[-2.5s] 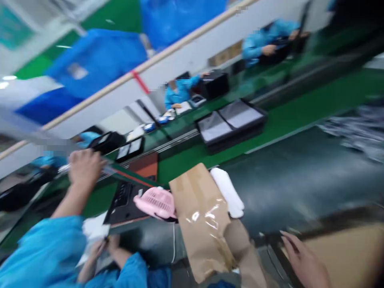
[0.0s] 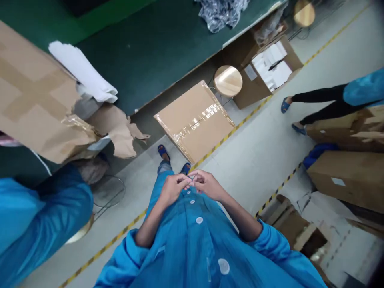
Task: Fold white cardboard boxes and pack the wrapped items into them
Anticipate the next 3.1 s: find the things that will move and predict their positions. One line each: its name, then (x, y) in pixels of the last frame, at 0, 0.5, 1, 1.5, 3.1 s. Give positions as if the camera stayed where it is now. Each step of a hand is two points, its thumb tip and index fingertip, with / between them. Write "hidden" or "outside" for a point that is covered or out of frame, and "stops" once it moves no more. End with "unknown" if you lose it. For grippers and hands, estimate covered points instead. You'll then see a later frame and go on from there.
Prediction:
small cutter knife: (189, 179) (193, 137) hidden hidden (179, 140)
left hand: (190, 178)/(189, 184) (190, 150)/(184, 146) (190, 149)/(186, 148) (185, 147)/(184, 149) unknown
right hand: (190, 183)/(187, 179) (192, 139)/(194, 139) (176, 144)/(181, 141) (178, 147)/(181, 143) (183, 144)/(180, 142)

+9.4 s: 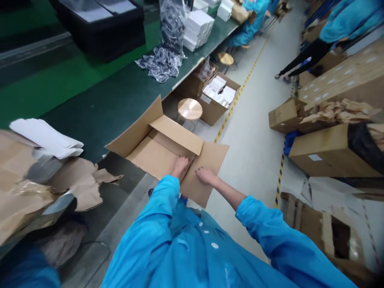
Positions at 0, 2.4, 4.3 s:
large brown cardboard carton: (170, 154) (169, 141) (169, 141)
flat brown cardboard sheet: (154, 158) (167, 154) (285, 224)
left hand: (194, 162)/(192, 158) (125, 163)/(125, 165) (276, 200)/(271, 197)
right hand: (195, 177)/(196, 172) (191, 136)/(182, 127) (313, 267)/(305, 262)

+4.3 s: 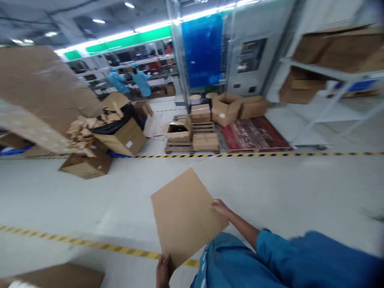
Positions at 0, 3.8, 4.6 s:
left hand: (167, 249)/(166, 247) (143, 254)/(149, 254) outside

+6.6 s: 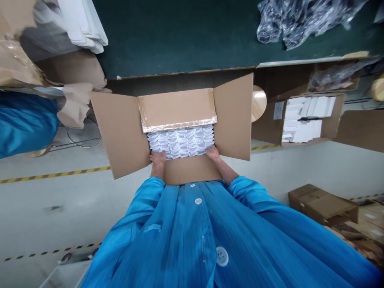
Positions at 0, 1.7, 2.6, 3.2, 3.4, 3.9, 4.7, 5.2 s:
left hand: (162, 150)/(156, 150) (158, 137)/(152, 137) (182, 102)/(178, 98) (182, 102)/(180, 98) (182, 112)/(180, 108) (174, 102)/(169, 96) (174, 103)/(171, 96) (172, 116)/(168, 112)
right hand: (203, 149)/(206, 147) (180, 106)/(181, 99) (179, 104)/(179, 100) (179, 107)/(179, 101) (183, 118)/(182, 112) (188, 104)/(188, 99) (188, 106)/(187, 100) (189, 107)/(187, 101)

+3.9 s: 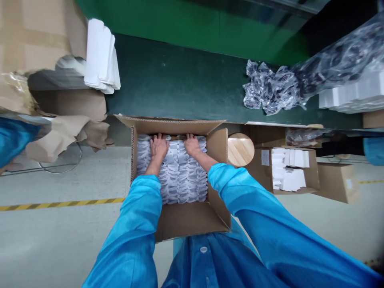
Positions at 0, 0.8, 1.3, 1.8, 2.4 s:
left hand: (170, 142)/(166, 135) (170, 143)/(167, 136) (165, 156)/(162, 151) (163, 143)/(159, 137) (162, 142)/(159, 137)
right hand: (183, 145)/(184, 140) (183, 147)/(182, 141) (184, 149)/(183, 143) (180, 150)/(181, 143) (183, 161)/(183, 154)

